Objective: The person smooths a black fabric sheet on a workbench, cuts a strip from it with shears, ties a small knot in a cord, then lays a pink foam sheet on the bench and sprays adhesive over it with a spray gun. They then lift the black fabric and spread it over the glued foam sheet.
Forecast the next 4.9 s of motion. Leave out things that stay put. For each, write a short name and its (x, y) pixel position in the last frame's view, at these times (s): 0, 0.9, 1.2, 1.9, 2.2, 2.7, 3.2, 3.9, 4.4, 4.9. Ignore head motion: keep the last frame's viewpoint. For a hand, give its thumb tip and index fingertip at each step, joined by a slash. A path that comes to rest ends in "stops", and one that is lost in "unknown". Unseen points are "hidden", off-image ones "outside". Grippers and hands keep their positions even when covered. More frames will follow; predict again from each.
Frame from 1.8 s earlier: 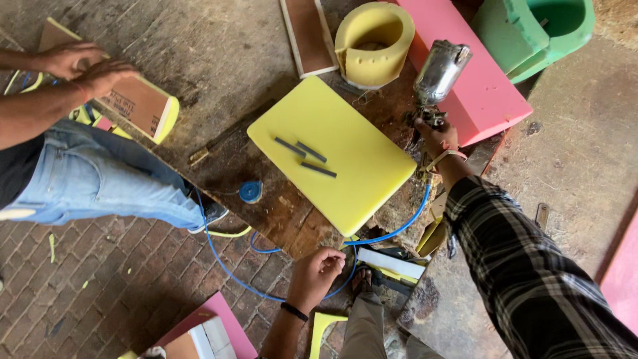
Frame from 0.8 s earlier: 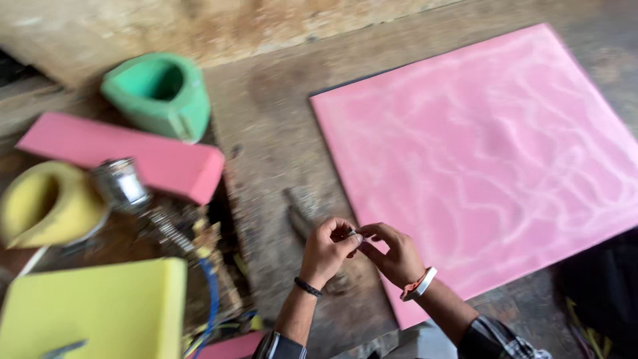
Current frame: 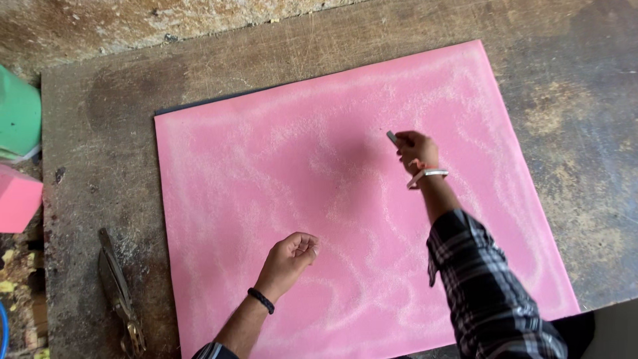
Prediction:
grey metal staple strip: (395, 140) (383, 133) (382, 131) (170, 272) outside outside outside outside hidden hidden
left hand: (315, 252)/(317, 246) (302, 266)/(305, 262) (301, 268)/(304, 264) (190, 253)/(188, 233) (94, 309)/(97, 294) outside/(1, 346) outside outside outside outside
right hand: (398, 139)/(396, 135) (388, 131)/(387, 129) (389, 128)/(386, 126) (230, 237)/(218, 238) (144, 290)/(133, 294) (71, 311)/(68, 309) outside outside/(306, 355) outside outside

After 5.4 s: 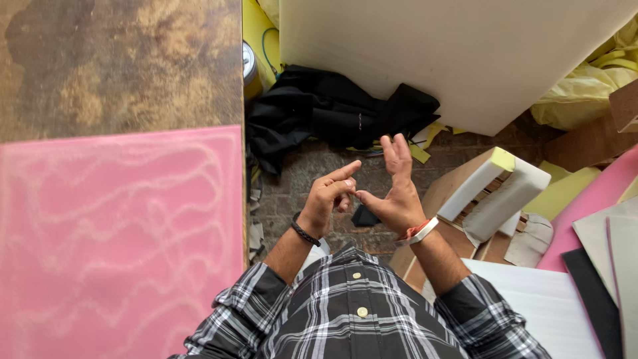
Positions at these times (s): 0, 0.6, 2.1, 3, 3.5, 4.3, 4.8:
black fabric sheet: (334, 113) (334, 113) (318, 93) (335, 97) (372, 98) (299, 164) (296, 173)
left hand: (348, 181)/(358, 163) (333, 131)/(328, 141) (342, 121)/(346, 118) (327, 141)/(317, 123) (287, 200)/(284, 196) (319, 308)/(301, 303) (301, 358)/outside
right hand: (364, 188)/(401, 137) (360, 139)/(366, 123) (349, 114)/(348, 111) (351, 136)/(338, 142) (383, 21)/(369, 15) (241, 83)/(234, 76) (241, 37)/(229, 34)

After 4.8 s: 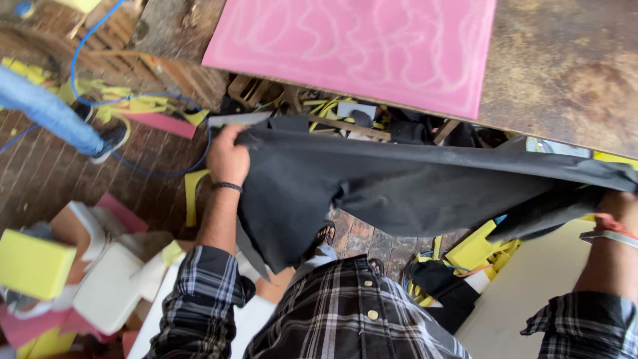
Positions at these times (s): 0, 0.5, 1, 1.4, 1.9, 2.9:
black fabric sheet: (399, 187) (548, 162) (399, 196) (360, 201) (339, 187) (325, 172)
left hand: (243, 142)/(245, 126) (368, 122)/(394, 120) (317, 169)/(325, 152) (239, 167)/(254, 156) (361, 156)/(389, 139) (176, 127)/(191, 107)
right hand: (584, 174)/(590, 160) (406, 207)/(390, 172) (481, 201)/(511, 183) (491, 157)/(503, 157) (378, 175)/(377, 167) (417, 200)/(414, 189)

